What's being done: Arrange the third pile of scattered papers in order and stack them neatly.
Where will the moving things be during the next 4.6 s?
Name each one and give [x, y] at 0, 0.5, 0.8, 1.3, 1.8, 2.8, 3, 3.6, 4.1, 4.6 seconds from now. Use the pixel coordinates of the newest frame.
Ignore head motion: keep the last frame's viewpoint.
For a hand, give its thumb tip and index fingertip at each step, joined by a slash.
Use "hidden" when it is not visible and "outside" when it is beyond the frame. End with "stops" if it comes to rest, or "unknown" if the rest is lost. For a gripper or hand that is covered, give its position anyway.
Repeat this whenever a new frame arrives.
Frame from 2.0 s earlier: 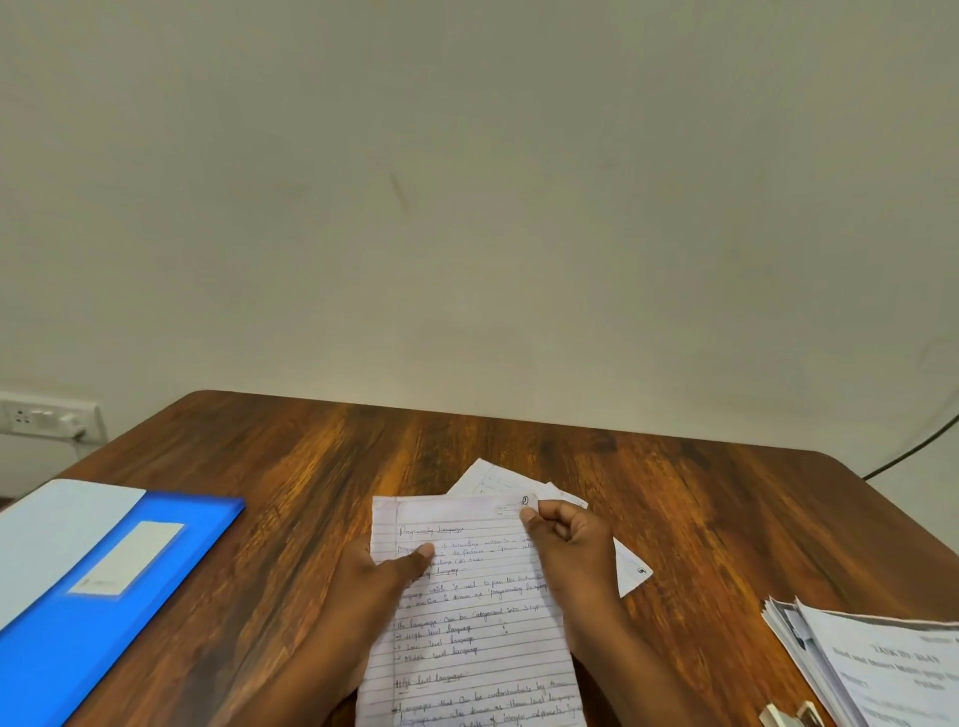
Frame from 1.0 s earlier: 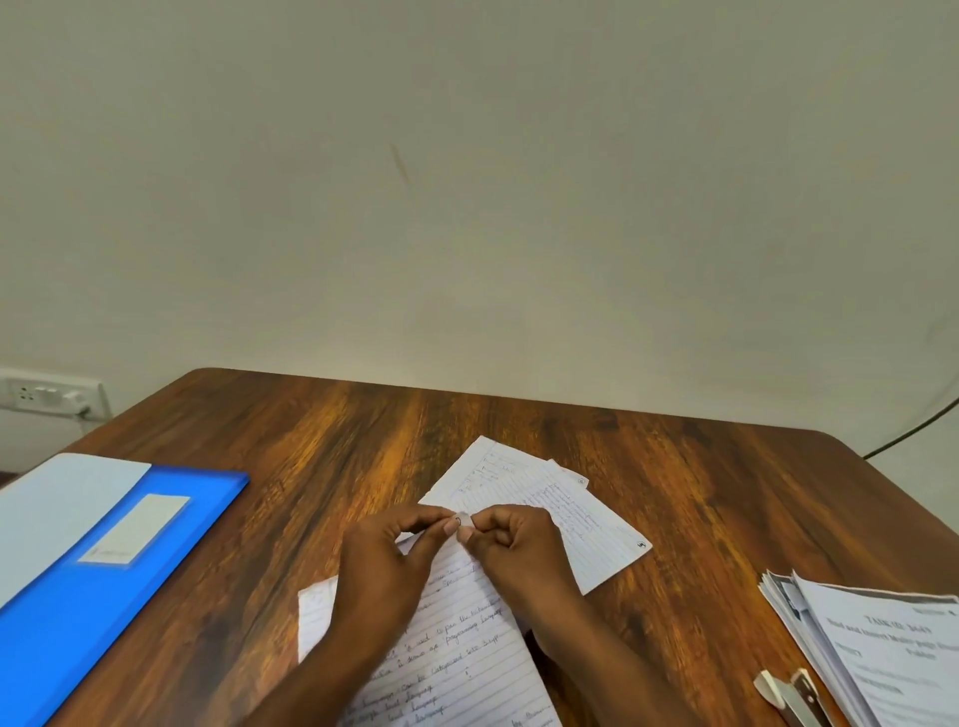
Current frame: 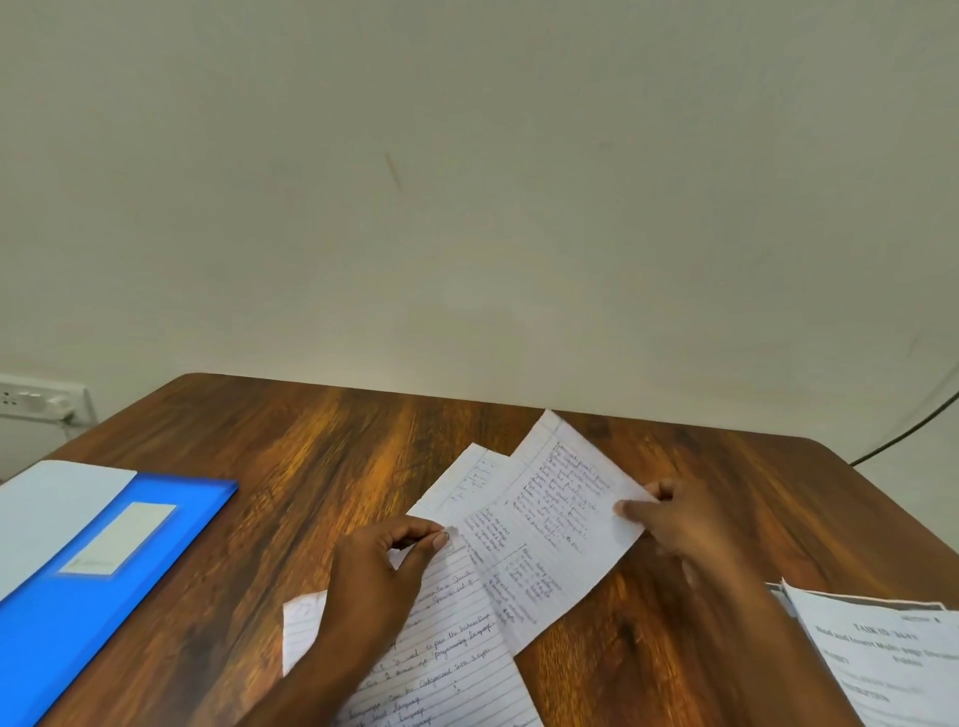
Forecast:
stack of handwritten lined pages: [424, 667] [432, 664] [430, 663] [429, 663] [429, 665] [437, 659] [442, 657] [450, 659] [465, 641] [444, 650]
handwritten sheet with two-column notes: [539, 532] [593, 617] [556, 631] [555, 632] [532, 656] [540, 678] [559, 693] hidden hidden hidden
left hand: [442, 534]/[445, 525] [448, 531]/[450, 522] [448, 534]/[450, 523] [448, 534]/[450, 524] [445, 531]/[448, 524] [439, 522]/[438, 512] [442, 522]/[437, 505] [442, 524]/[434, 506] [444, 524]/[455, 529] [434, 526]/[446, 527]
right hand: [620, 508]/[630, 507] [588, 512]/[577, 507] [537, 533]/[537, 531] [530, 510]/[539, 540] [476, 527]/[476, 527] [460, 516]/[443, 523] [460, 514]/[443, 522] [449, 540]/[446, 538] [479, 530]/[468, 523] [491, 522]/[483, 524]

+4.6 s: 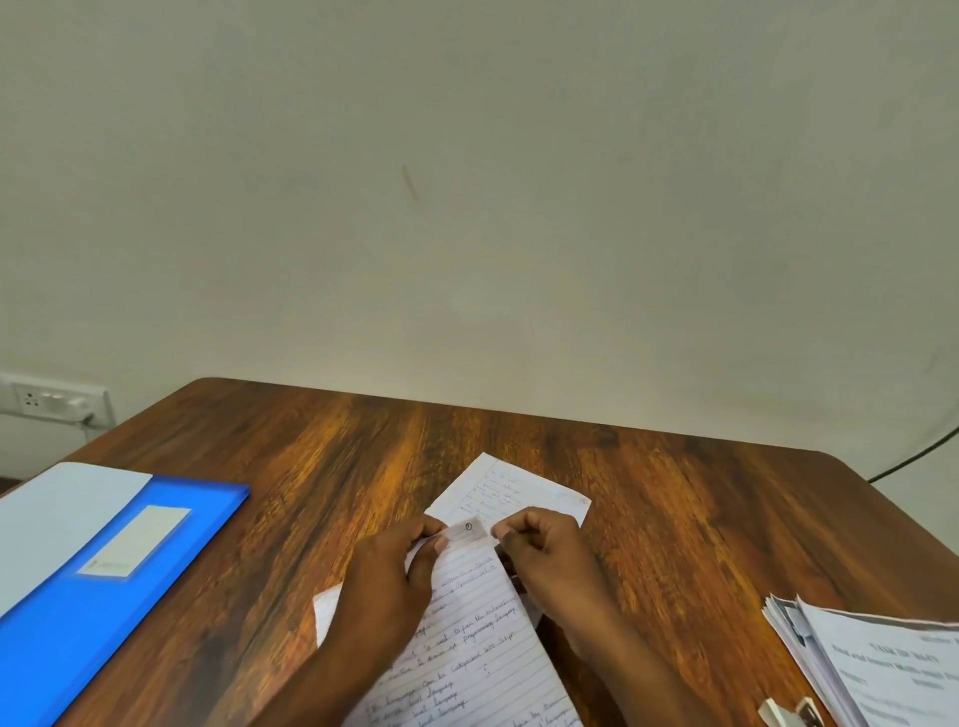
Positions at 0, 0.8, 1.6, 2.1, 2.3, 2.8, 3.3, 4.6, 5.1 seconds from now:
stack of handwritten lined pages: [453, 660] [431, 662] [431, 664] [432, 665] [432, 666] [432, 665] [430, 663] [456, 647] [455, 646]
handwritten lined sheet: [502, 499] [513, 571] [513, 600] [510, 604] [509, 604] [511, 603] [511, 593] hidden hidden
left hand: [445, 534]/[457, 535] [438, 542]/[449, 552] [436, 546]/[447, 550] [435, 546]/[446, 552] [436, 546]/[447, 551] [437, 545]/[445, 550] [436, 544]/[445, 552] [451, 525]/[457, 515] [455, 524]/[460, 524]
right hand: [501, 531]/[493, 534] [512, 581]/[545, 542] [502, 569]/[554, 529] [496, 549]/[528, 522] [496, 533]/[516, 526] [493, 573]/[528, 525] [539, 536]/[543, 530] [501, 527]/[481, 536] [483, 527]/[479, 537]

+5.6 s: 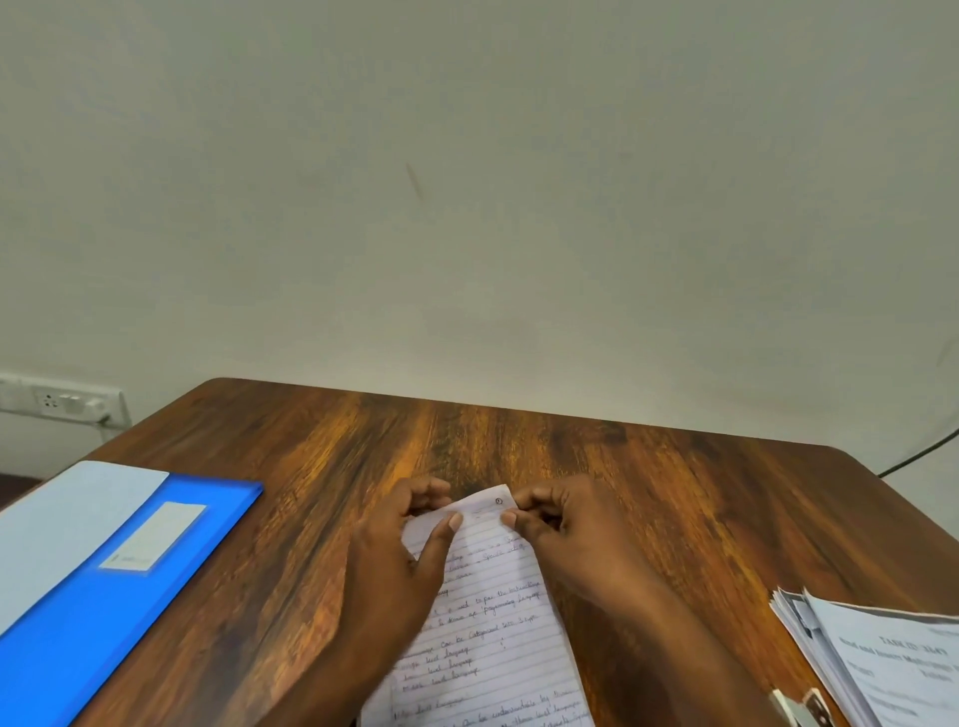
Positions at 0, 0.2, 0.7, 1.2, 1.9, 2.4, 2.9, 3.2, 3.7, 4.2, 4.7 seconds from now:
stack of handwritten lined pages: [474, 625] [483, 606] [492, 570] [490, 515] [495, 476] [482, 472] [479, 501] [486, 516] [488, 541] [482, 566] [485, 575]
left hand: [458, 515]/[450, 487] [448, 511]/[400, 460] [475, 541]/[463, 520] [447, 477]/[446, 462] [455, 492]/[459, 479] [457, 504]/[455, 481] [442, 519]/[448, 503] [446, 539]/[453, 518] [483, 465]/[419, 368] [538, 408]/[535, 409] [548, 415]/[543, 411]
right hand: [504, 512]/[499, 519] [527, 495]/[519, 504] [561, 470]/[551, 474] [540, 449]/[545, 433] [549, 446]/[548, 422] [523, 471]/[509, 457] [612, 411]/[616, 386] [595, 428]/[599, 413] [568, 442]/[568, 430] [547, 447]/[548, 437] [564, 429]/[565, 423]

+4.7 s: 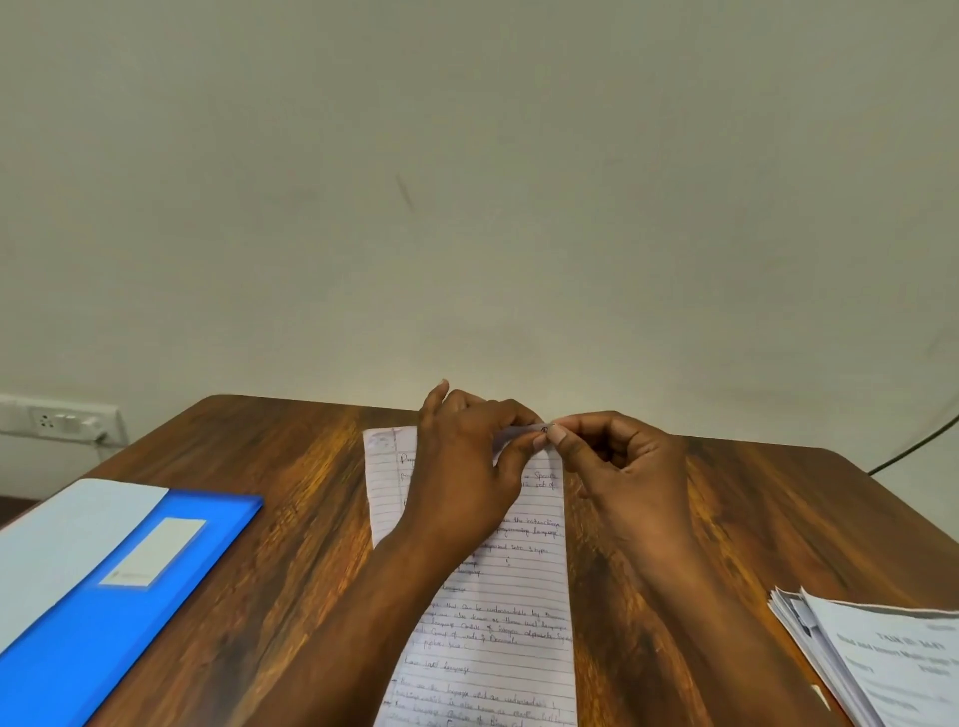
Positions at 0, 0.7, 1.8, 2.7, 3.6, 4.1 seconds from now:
stack of handwritten lined pages: [482, 582] [485, 580] [493, 588] [520, 579] [521, 600] [520, 598]
left hand: [540, 420]/[535, 416] [545, 422]/[539, 420] [543, 431]/[541, 421] [498, 447]/[492, 432] [535, 434]/[506, 400] [513, 423]/[508, 410]
right hand: [557, 433]/[558, 428] [560, 434]/[557, 426] [553, 442]/[556, 431] [558, 440]/[572, 407] [542, 443]/[541, 432] [541, 446]/[540, 437]

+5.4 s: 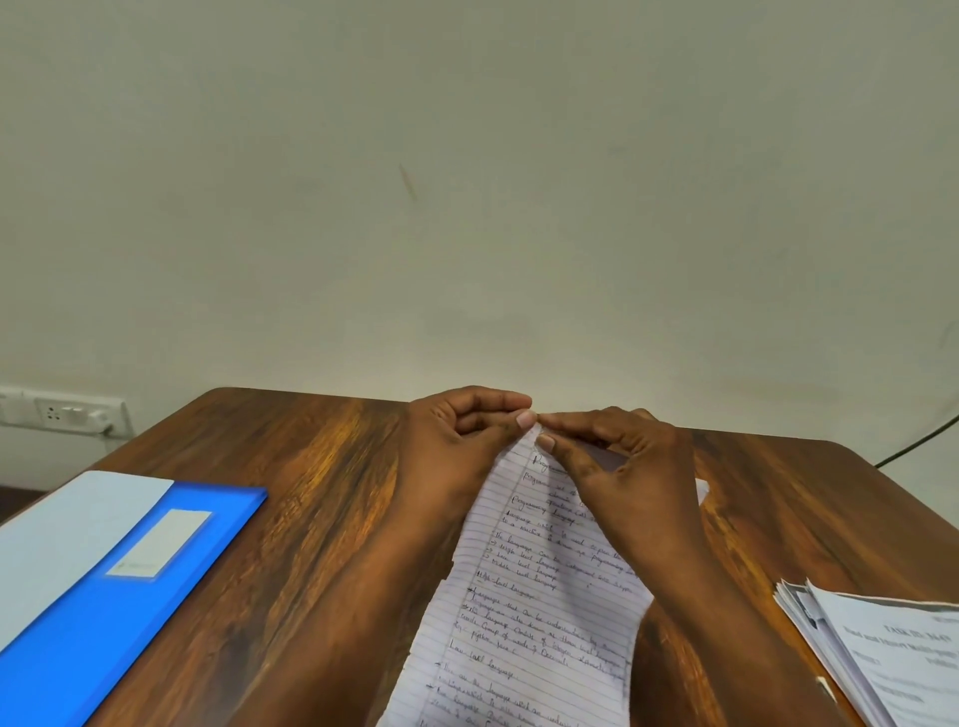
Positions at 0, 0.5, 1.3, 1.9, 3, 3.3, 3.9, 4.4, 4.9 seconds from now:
stack of handwritten lined pages: [536, 591] [541, 590] [552, 593] [541, 583] [502, 429] [498, 406] [457, 373] [467, 372] [471, 373]
left hand: [531, 418]/[524, 402] [524, 427]/[522, 426] [538, 467]/[534, 461] [523, 468]/[521, 463] [433, 406]/[430, 409] [465, 442]/[468, 433] [431, 413]/[431, 404] [439, 416]/[441, 408] [440, 418]/[442, 408]
right hand: [542, 435]/[545, 413] [550, 432]/[554, 409] [569, 421]/[573, 418] [566, 420]/[578, 403] [589, 456]/[591, 458] [578, 456]/[581, 455] [555, 513]/[555, 495] [561, 499]/[564, 483] [561, 511]/[561, 494]

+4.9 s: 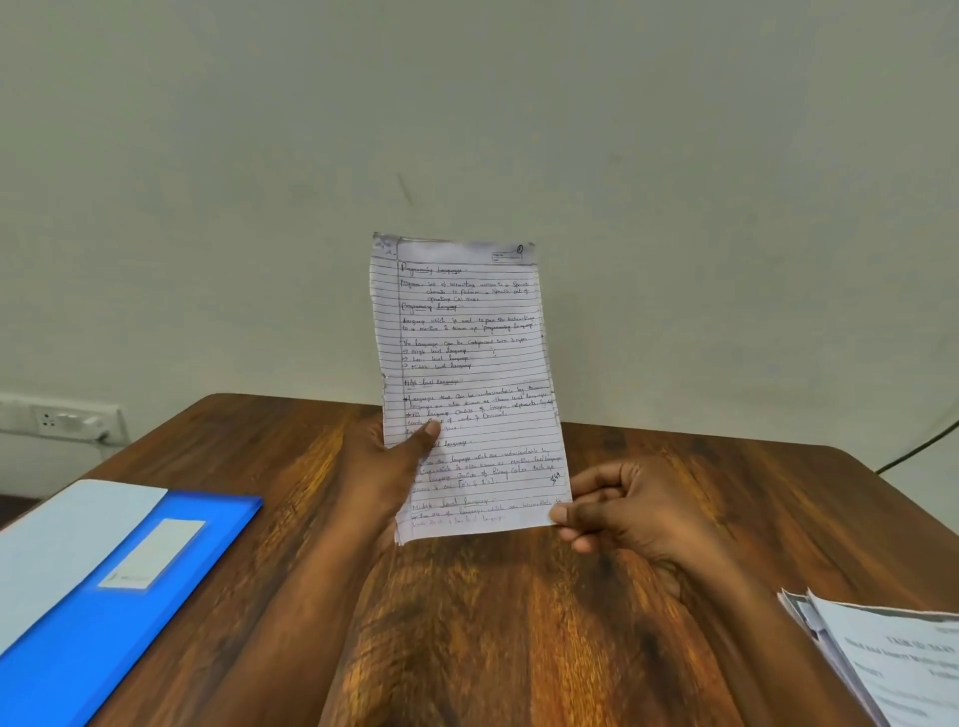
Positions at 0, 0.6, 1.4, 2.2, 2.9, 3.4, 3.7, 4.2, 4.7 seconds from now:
stack of handwritten lined pages: [469, 382] [471, 378] [489, 385] [556, 433] [591, 424] [588, 426] [591, 428] [590, 430] [591, 436]
left hand: [438, 427]/[440, 417] [438, 425]/[440, 416] [450, 431]/[452, 420] [508, 471]/[509, 457] [463, 515]/[468, 492] [465, 525]/[470, 498] [476, 516]/[475, 493] [489, 502]/[475, 481] [479, 513]/[480, 483]
right hand: [560, 522]/[560, 504] [576, 521]/[561, 501] [572, 520]/[551, 484] [572, 471]/[570, 457] [601, 465]/[601, 452] [599, 465]/[601, 447] [602, 465]/[604, 448] [599, 469]/[602, 450] [600, 471]/[602, 458]

